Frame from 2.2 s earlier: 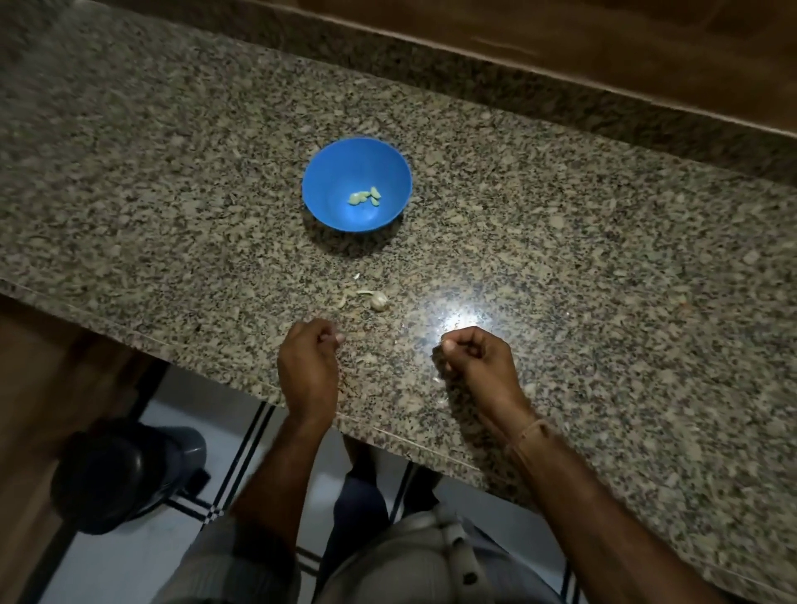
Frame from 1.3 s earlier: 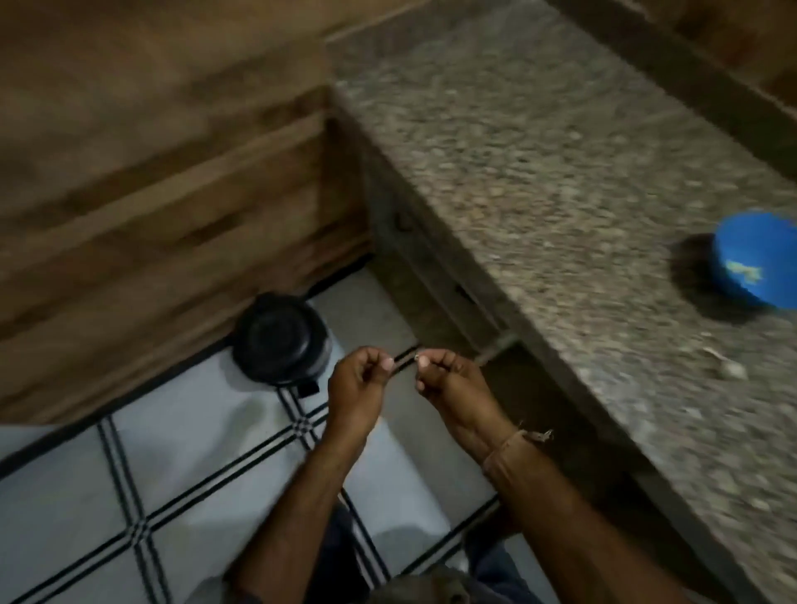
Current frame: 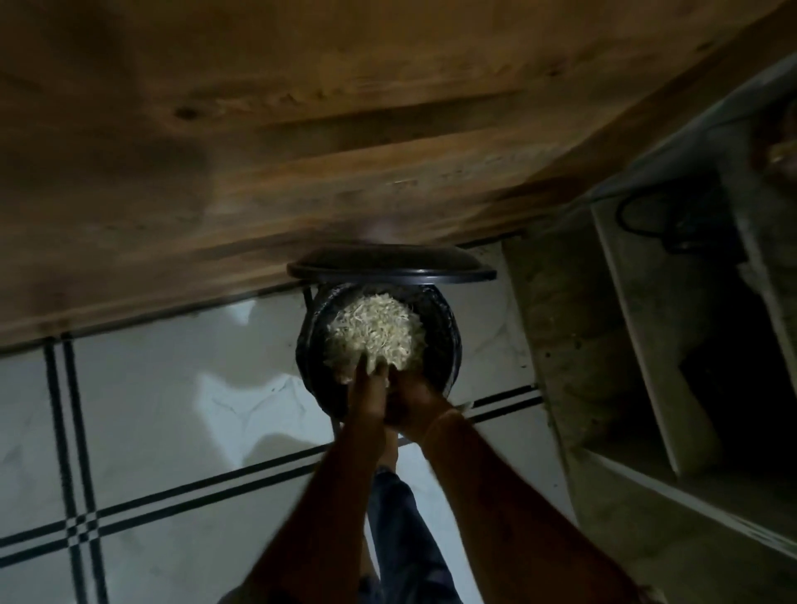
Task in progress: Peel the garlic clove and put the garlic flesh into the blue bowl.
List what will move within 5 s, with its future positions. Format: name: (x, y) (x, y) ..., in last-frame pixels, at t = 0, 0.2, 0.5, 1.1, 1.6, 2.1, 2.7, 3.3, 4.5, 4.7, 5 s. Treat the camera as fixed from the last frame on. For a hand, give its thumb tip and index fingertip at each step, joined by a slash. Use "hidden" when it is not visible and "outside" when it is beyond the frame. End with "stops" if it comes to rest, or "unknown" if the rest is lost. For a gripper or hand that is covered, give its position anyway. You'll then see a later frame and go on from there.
left hand: (373, 367)/(372, 365) (403, 356)/(416, 359) (628, 508)/(572, 434) unknown
right hand: (382, 369)/(379, 371) (405, 364)/(402, 357) (777, 510)/(709, 473) unknown

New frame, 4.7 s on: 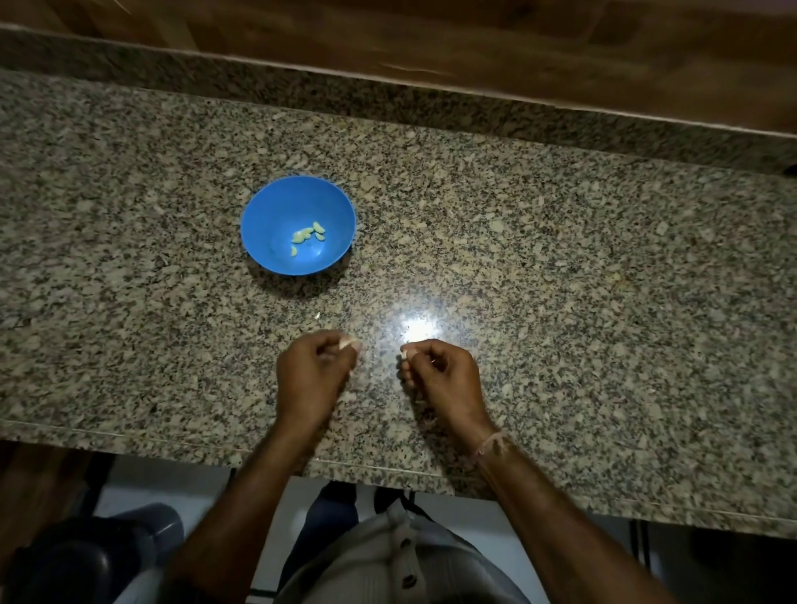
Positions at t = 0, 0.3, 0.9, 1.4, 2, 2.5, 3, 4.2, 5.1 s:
garlic clove: (405, 355) (390, 369) (380, 375) (391, 394) (378, 387) (361, 398) (363, 390) (369, 379) (365, 376)
left hand: (355, 340)/(348, 339) (368, 356)/(363, 344) (383, 373)/(385, 380) (374, 393)/(362, 364) (377, 377)/(375, 392) (359, 385)/(351, 409) (359, 383)/(358, 403) (364, 366)/(367, 398) (360, 374)/(360, 384)
right hand: (411, 352)/(403, 353) (393, 368)/(394, 365) (383, 375)/(381, 375) (401, 389)/(401, 398) (375, 382)/(388, 392) (368, 389)/(374, 417) (373, 374)/(376, 398) (377, 367)/(371, 400) (369, 376)/(368, 377)

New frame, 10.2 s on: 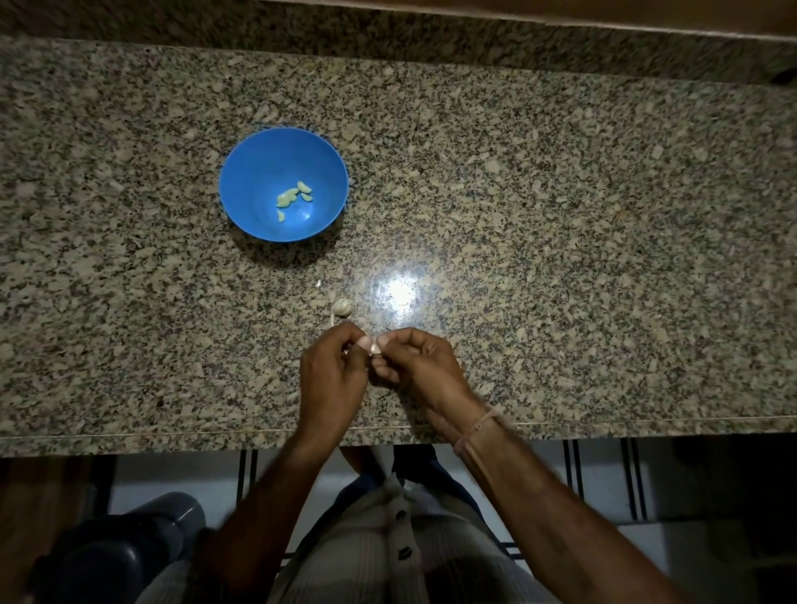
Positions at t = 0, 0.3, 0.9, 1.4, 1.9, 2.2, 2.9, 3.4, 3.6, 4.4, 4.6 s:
garlic clove: (375, 347) (371, 348) (374, 344) (374, 338) (376, 350) (379, 340) (376, 329) (375, 334) (382, 331) (384, 338) (389, 340)
left hand: (361, 339)/(366, 354) (356, 337)/(361, 355) (360, 332)/(370, 349) (359, 333)/(365, 346) (369, 342)/(374, 345) (372, 338)/(378, 340) (374, 333)/(375, 329) (367, 334)/(371, 336) (373, 324)/(376, 335) (372, 337)/(374, 340) (373, 329)/(370, 334)
right hand: (380, 344)/(377, 347) (380, 351)/(381, 346) (379, 347)/(377, 337) (381, 341)/(378, 343) (383, 348)/(381, 347) (388, 338)/(384, 341) (385, 332)/(382, 334) (385, 335)/(378, 338) (392, 334)/(389, 336) (389, 338)/(385, 344) (395, 337)/(394, 346)

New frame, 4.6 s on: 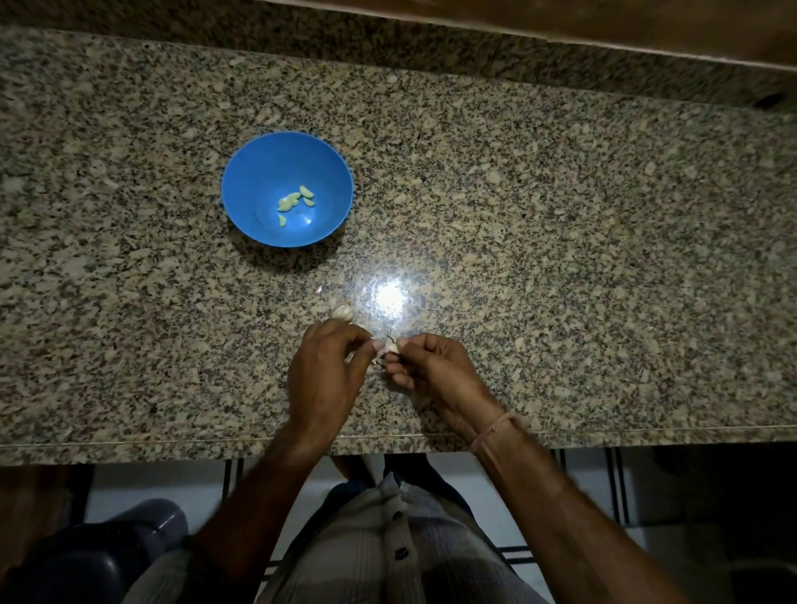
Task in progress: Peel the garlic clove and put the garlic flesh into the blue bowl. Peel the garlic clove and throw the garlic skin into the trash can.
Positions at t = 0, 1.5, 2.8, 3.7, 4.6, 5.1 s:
garlic skin scraps: (381, 363) (381, 363) (219, 530) outside hidden hidden
left hand: (375, 337)/(372, 342) (349, 376)/(329, 347) (193, 534)/(200, 536) outside outside/(71, 601) outside
right hand: (397, 345)/(395, 354) (384, 359)/(377, 328) (194, 543)/(190, 550) outside unknown

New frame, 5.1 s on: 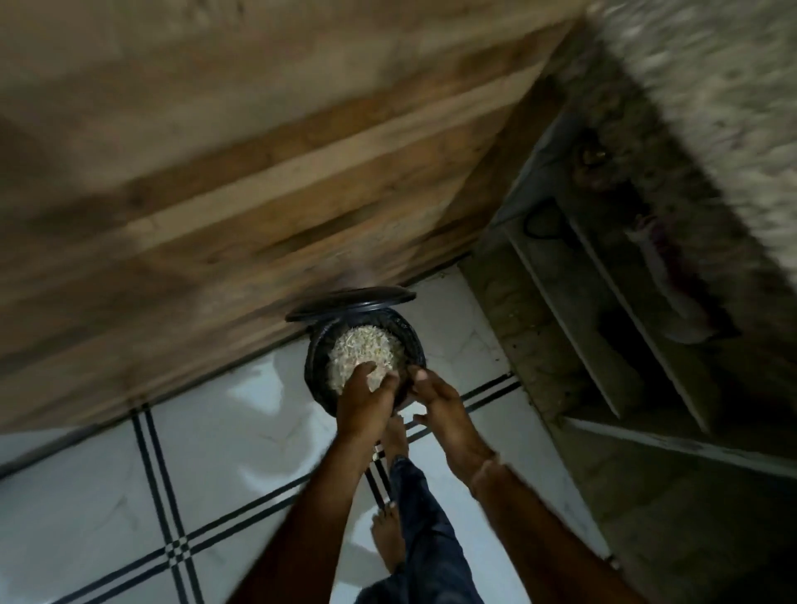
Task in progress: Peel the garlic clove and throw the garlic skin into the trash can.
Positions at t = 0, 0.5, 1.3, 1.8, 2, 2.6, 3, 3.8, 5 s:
left hand: (394, 368)/(376, 359) outside outside outside outside outside outside outside outside

